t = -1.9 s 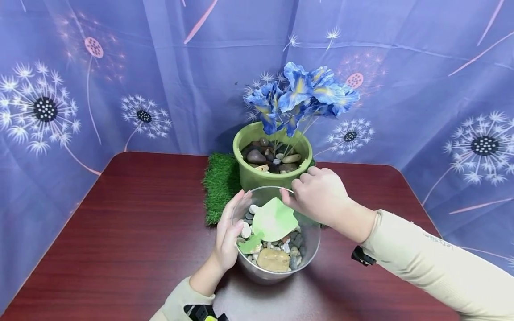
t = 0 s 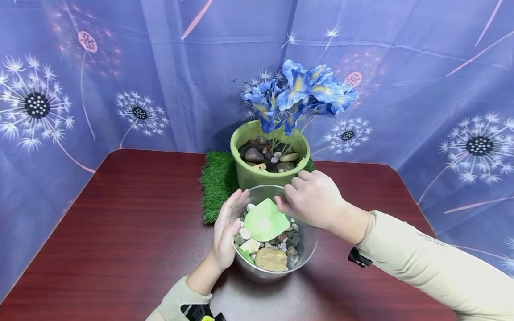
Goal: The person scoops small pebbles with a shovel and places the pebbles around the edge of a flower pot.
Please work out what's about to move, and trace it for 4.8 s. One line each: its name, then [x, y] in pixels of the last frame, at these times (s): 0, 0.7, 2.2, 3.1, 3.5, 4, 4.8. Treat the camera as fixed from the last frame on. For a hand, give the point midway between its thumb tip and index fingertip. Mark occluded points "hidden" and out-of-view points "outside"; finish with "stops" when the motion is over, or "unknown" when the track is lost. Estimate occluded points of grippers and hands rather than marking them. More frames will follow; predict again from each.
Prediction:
small green trowel with wooden handle: [272, 217] [268, 217] [271, 230] [271, 225] [272, 223] [281, 221] [290, 214]
scoop of small pebbles: hidden hidden hidden [250, 222] [250, 222] [251, 223] [263, 213]
right hand: [291, 196] [284, 200] [295, 209] [298, 205] [299, 206] [308, 206] [314, 214]

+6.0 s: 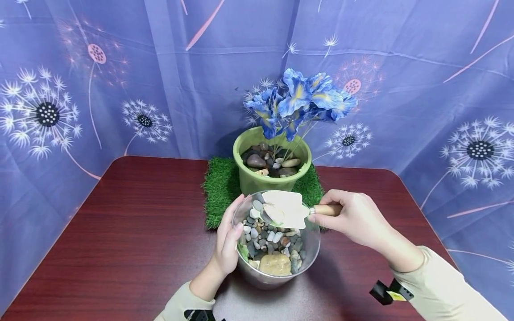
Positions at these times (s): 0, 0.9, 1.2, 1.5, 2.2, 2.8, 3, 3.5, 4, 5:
small green trowel with wooden handle: [293, 210] [296, 197] [299, 193] [300, 189] [300, 176] [304, 166] [302, 165] [301, 163] [298, 162] [285, 154]
scoop of small pebbles: [267, 208] [272, 192] [273, 188] [275, 183] [276, 171] [279, 160] [278, 160] [276, 157] [274, 156] [266, 149]
right hand: [318, 216] [322, 203] [323, 200] [324, 196] [323, 182] [324, 172] [325, 172] [322, 166] [320, 164] [306, 157]

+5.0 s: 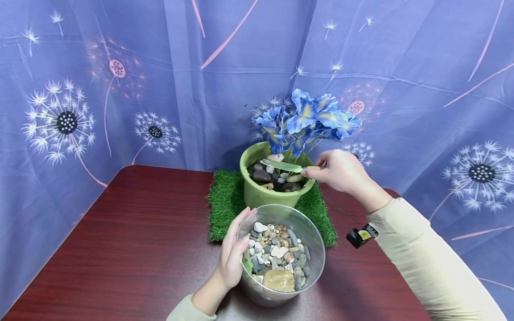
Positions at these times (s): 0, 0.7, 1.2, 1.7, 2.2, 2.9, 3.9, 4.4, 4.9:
small green trowel with wooden handle: [291, 168] [292, 166] [296, 164] [302, 166] [305, 172] [303, 184] [301, 210] [299, 221] [304, 231]
right hand: [312, 171] [314, 172] [319, 173] [327, 177] [331, 182] [331, 194] [327, 213] [329, 222] [335, 225]

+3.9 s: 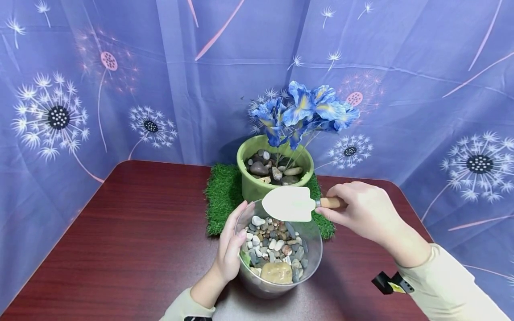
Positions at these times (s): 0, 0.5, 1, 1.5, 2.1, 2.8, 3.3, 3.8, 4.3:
small green trowel with wooden handle: [299, 204] [296, 215] [302, 225] [305, 231] [291, 238] [273, 244] [276, 246] [278, 247] [276, 239]
scoop of small pebbles: hidden hidden hidden hidden hidden [250, 248] [250, 248] [250, 246] [251, 232]
right hand: [325, 206] [326, 216] [332, 219] [329, 220] [315, 230] [295, 239] [302, 245] [300, 247] [301, 241]

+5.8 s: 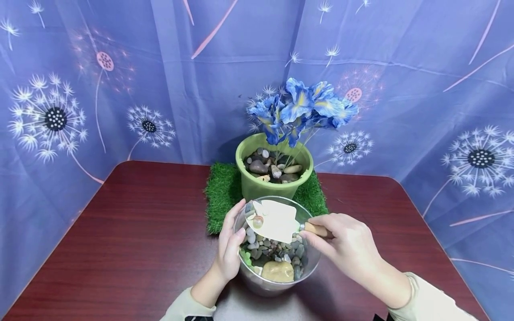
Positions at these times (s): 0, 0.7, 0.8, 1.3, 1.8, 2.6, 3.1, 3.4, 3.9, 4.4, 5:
small green trowel with wooden handle: [283, 223] [287, 221] [288, 221] [288, 216] [289, 211] [288, 203] [286, 201] [285, 199] [287, 193] [290, 188] [292, 182]
scoop of small pebbles: [257, 215] [265, 213] [267, 214] [267, 209] [269, 204] [269, 196] [267, 194] [266, 192] [269, 186] [271, 181] [273, 175]
right hand: [308, 229] [314, 229] [314, 229] [314, 224] [316, 217] [314, 210] [311, 207] [310, 207] [311, 201] [314, 195] [315, 188]

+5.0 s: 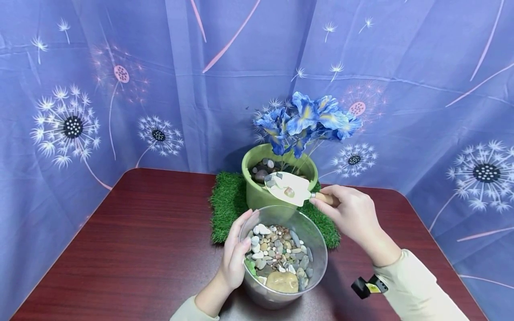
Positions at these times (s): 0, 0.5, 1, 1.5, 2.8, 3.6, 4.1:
small green trowel with wooden handle: [297, 191] [297, 185] [294, 179] [292, 177] [287, 172] [288, 169] [289, 168]
scoop of small pebbles: [278, 184] [279, 178] [277, 172] [275, 169] [271, 165] [273, 161] [275, 159]
right hand: [320, 198] [320, 192] [317, 186] [315, 183] [308, 178] stops

